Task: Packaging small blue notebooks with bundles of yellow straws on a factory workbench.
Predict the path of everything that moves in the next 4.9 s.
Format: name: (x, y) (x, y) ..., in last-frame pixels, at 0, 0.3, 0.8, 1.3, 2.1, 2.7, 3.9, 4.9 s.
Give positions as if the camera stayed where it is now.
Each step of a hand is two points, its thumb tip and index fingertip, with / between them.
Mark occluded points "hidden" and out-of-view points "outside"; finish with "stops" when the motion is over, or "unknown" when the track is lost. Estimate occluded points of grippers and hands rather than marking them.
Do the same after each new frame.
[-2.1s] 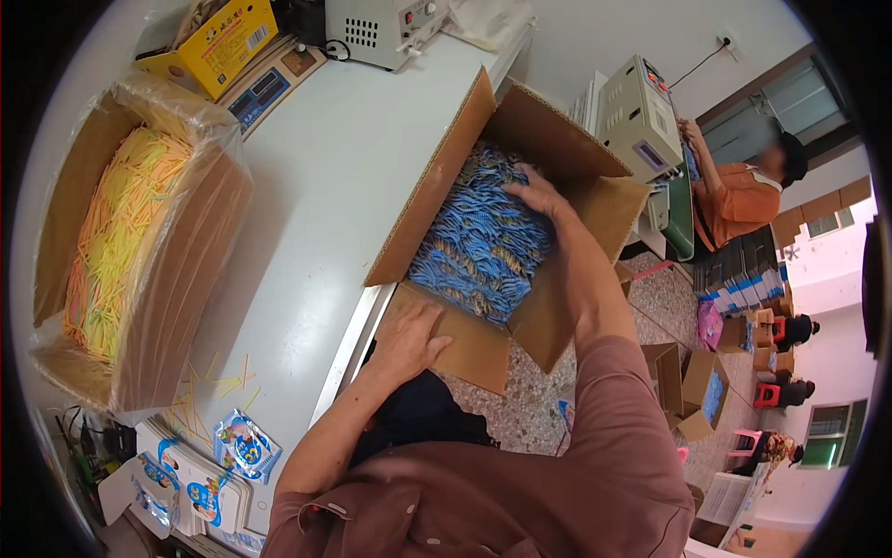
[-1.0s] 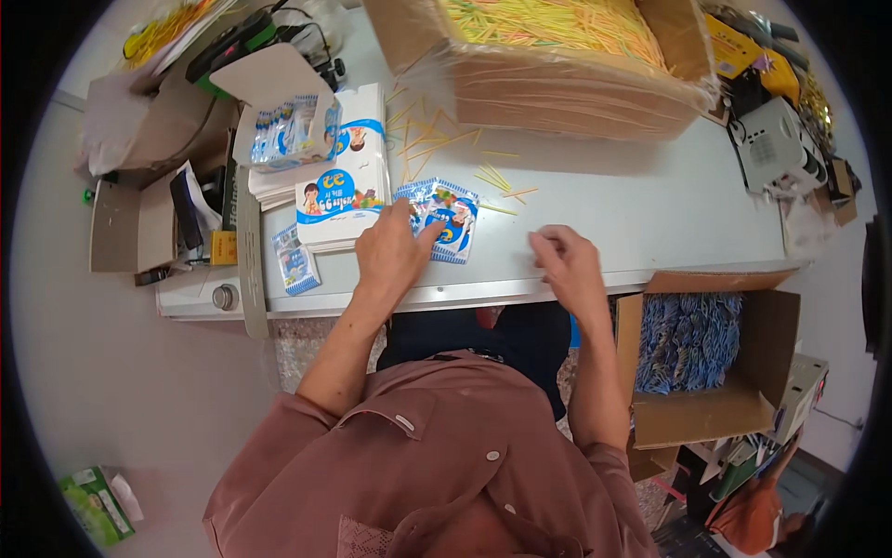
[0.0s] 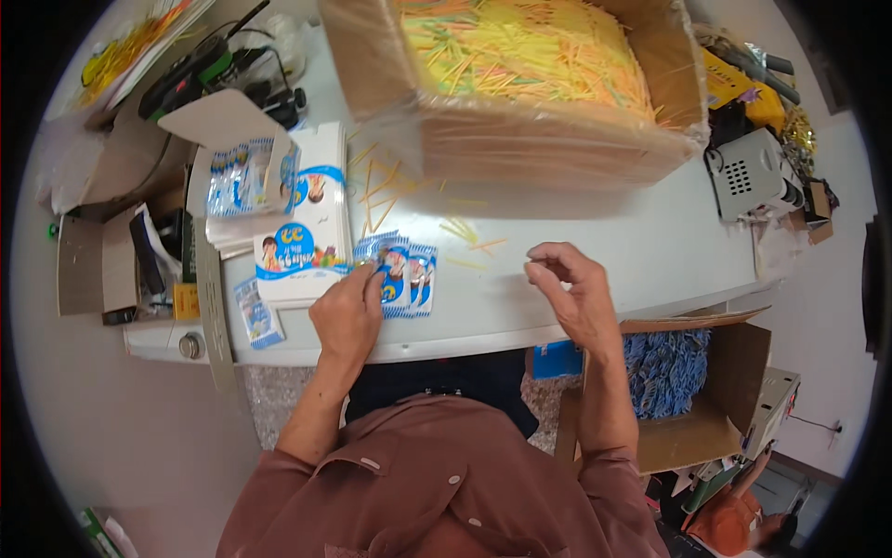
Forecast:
blue and white printed packet: (386, 269) (381, 270) (367, 254) (344, 256) (523, 283) (428, 228) (371, 267) (384, 276)
bundle of yellow straws: hidden hidden hidden hidden (486, 335) (577, 245) (509, 227) (544, 264)
left hand: (377, 275)/(370, 269) (372, 277)/(366, 282) (357, 283)/(353, 275) (330, 274)/(331, 275) (522, 261)/(517, 274) (406, 219)/(420, 218) (354, 256)/(367, 245) (366, 267)/(378, 255)
right hand: (534, 266)/(534, 257) (655, 111)/(651, 105) (582, 19)/(576, 12) (603, 19)/(589, 1) (482, 300)/(466, 330) (558, 240)/(540, 242) (515, 232)/(520, 223) (530, 252)/(530, 239)

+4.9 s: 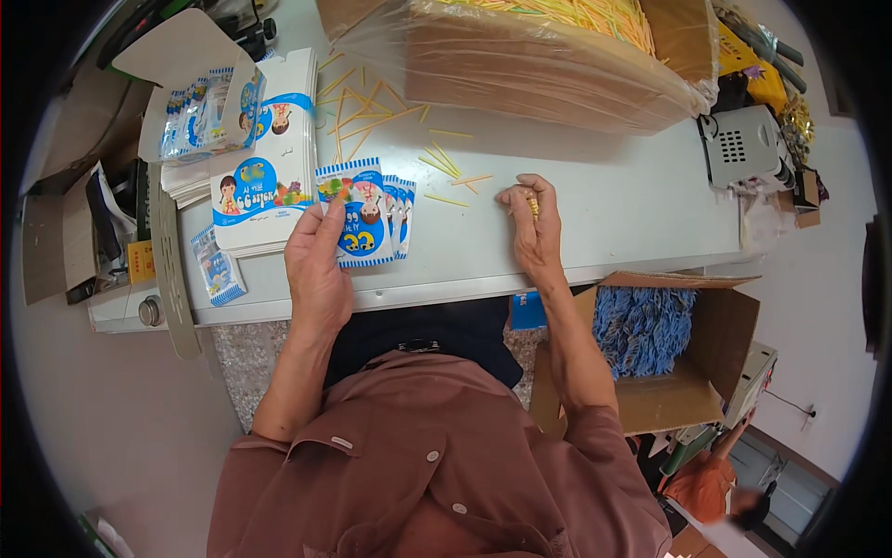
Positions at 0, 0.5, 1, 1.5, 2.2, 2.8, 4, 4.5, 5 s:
blue and white printed packet: (355, 212) (390, 224) (413, 255) (426, 264) (438, 277) (435, 275) (448, 238) (605, 201) (600, 204)
blue and white printed packet: (383, 220) (383, 220) (383, 220) (383, 220) (383, 220) (383, 220) (383, 220) (383, 220) (349, 210)
bundle of yellow straws: (532, 206) (537, 206) (501, 196) (488, 207) (490, 215) (480, 224) hidden hidden hidden
left hand: (334, 204)/(348, 191) (377, 213)/(382, 227) (397, 239)/(401, 254) (420, 249)/(422, 258) (427, 266)/(430, 267) (427, 263)/(428, 261) (444, 255)/(440, 227) (380, 217)/(343, 218) (348, 224)/(331, 246)
right hand: (518, 193)/(517, 180) (522, 192)/(515, 188) (533, 168)/(523, 156) (519, 170)/(503, 165) (521, 177)/(504, 169) (498, 192)/(479, 185) (474, 249)/(480, 234) (606, 196)/(614, 191) (663, 31)/(664, 24)

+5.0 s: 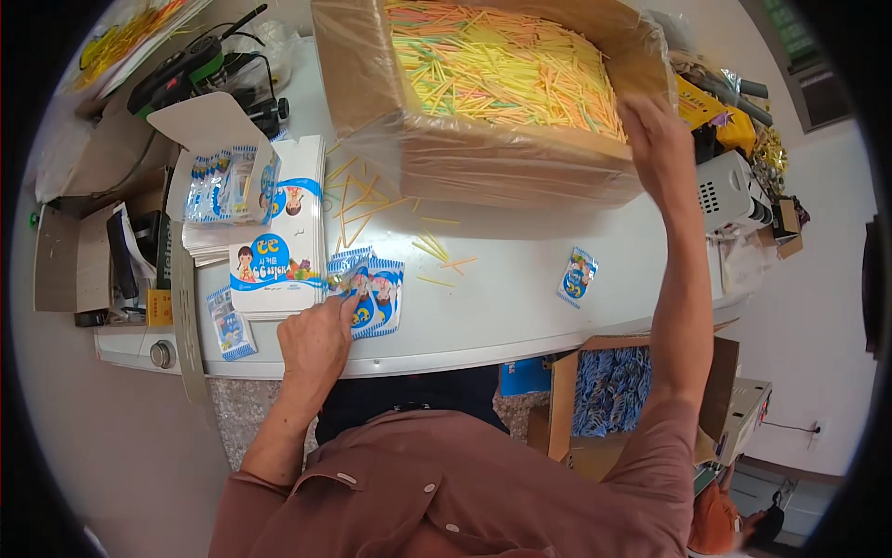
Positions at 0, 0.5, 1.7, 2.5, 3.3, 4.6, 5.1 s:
blue and white printed packet: (355, 289) (332, 263) (473, 313) (372, 300) (348, 290) (373, 311) (420, 347)
bundle of yellow straws: hidden hidden (436, 350) (508, 256) (528, 255) (499, 280) (486, 290)
left hand: (353, 299)/(336, 317) (329, 302)/(330, 297) (462, 280)/(456, 305) (358, 286)/(357, 281) (346, 278)/(347, 279) (376, 296)/(385, 306) (414, 337)/(416, 335)
right hand: (628, 113)/(630, 105) (571, 59)/(571, 57) (433, 319)/(418, 335) (497, 253)/(488, 247) (524, 244)/(514, 243) (504, 266)/(492, 258) (499, 275)/(479, 269)

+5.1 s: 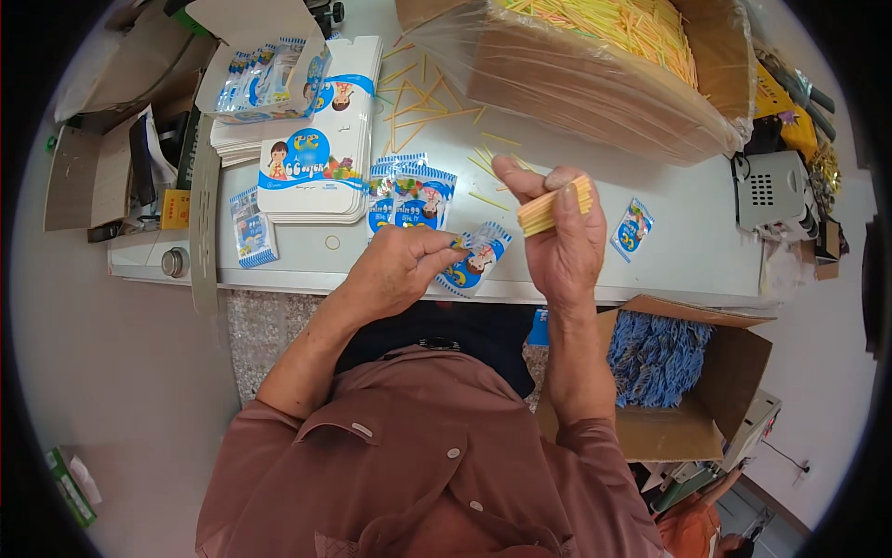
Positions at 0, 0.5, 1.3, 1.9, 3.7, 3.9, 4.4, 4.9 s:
blue and white printed packet: (471, 259) (474, 276) (465, 264) (459, 264) (431, 248) (428, 241) (500, 236) (533, 242)
bundle of yellow straws: (553, 206) (537, 217) (507, 218) (489, 220) (451, 210) (445, 203) (504, 233) hidden
left hand: (458, 255)/(460, 254) (465, 267)/(459, 272) (467, 254)/(472, 257) (464, 253)/(468, 245) (431, 243)/(437, 232) (429, 233)/(435, 220) (499, 245)/(499, 221) (488, 245)/(481, 223)
right hand: (570, 192)/(547, 183) (550, 204)/(529, 196) (493, 216)/(480, 213) (478, 220)/(470, 220) (506, 149)/(524, 151) (511, 163)/(522, 157) (530, 246)/(527, 236) (540, 243)/(535, 233)

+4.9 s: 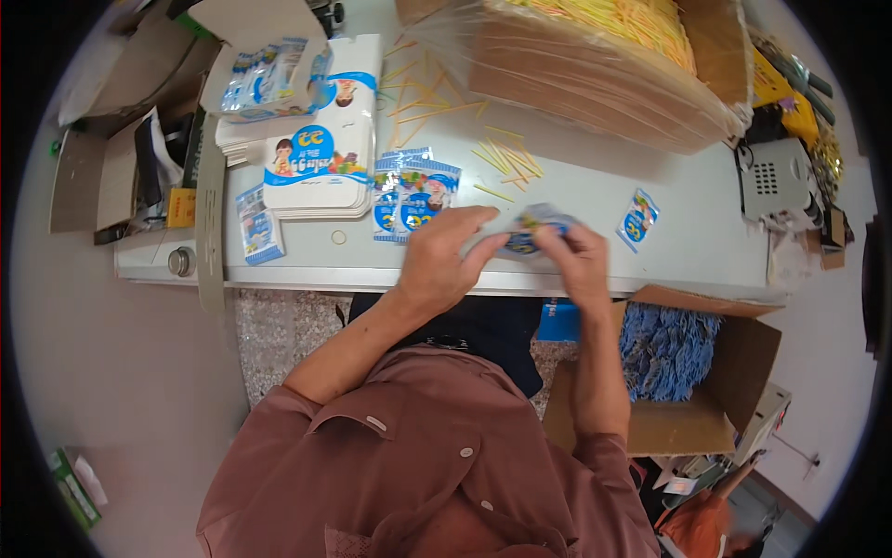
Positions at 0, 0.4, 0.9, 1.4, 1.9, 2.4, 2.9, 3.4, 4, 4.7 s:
blue and white printed packet: (537, 232) (638, 219) stops
blue and white printed packet: (425, 197) (425, 197) (413, 192) (401, 170) (404, 161) (355, 115) (532, 246) (458, 193) (492, 264) (493, 275)
bundle of yellow straws: hidden hidden hidden hidden hidden outside (488, 293) (576, 208) (568, 195) (553, 211)
left hand: (491, 236)/(484, 214) (420, 203)/(388, 197) (397, 204)/(378, 220) (391, 198)/(387, 187) (397, 190)/(392, 180) (352, 130)/(356, 121) (519, 225)/(521, 230) (446, 182)/(450, 193) (487, 244)/(491, 248) (488, 255)/(491, 267)
right hand: (544, 234)/(539, 224) (638, 212)/(642, 217) (681, 28)/(684, 25) outside outside outside (501, 237)/(474, 248) (570, 203)/(560, 196) (591, 179)/(570, 173) (573, 198)/(551, 194)

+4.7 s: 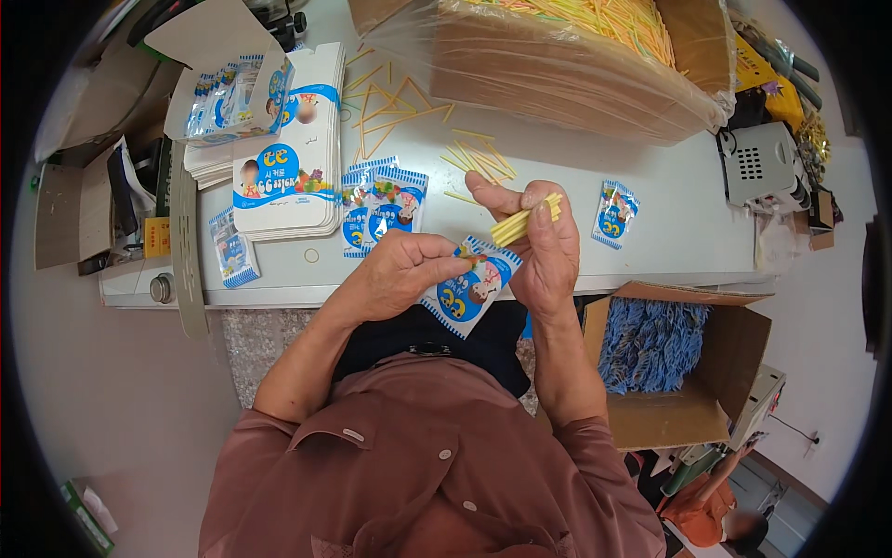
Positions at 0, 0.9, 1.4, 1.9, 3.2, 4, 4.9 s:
blue and white printed packet: (468, 286) (467, 282) (458, 239) (466, 229) (608, 213) stops
blue and white printed packet: (396, 206) (396, 206) (396, 206) (396, 206) (390, 203) (341, 168) (432, 167)
bundle of yellow straws: (525, 220) (509, 232) (478, 218) hidden hidden hidden hidden
bundle of yellow straws: hidden hidden hidden hidden hidden outside (557, 212)
left hand: (462, 265)/(466, 276) (459, 263)/(466, 272) (436, 231)/(448, 222) (455, 243)/(452, 217) (386, 218)/(380, 216) (346, 174)/(346, 175) (434, 173)/(440, 170)
right hand: (545, 206)/(523, 203) (524, 218)/(506, 215) (472, 257)/(472, 207) (480, 250)/(480, 235) outside outside (531, 211)/(521, 205)

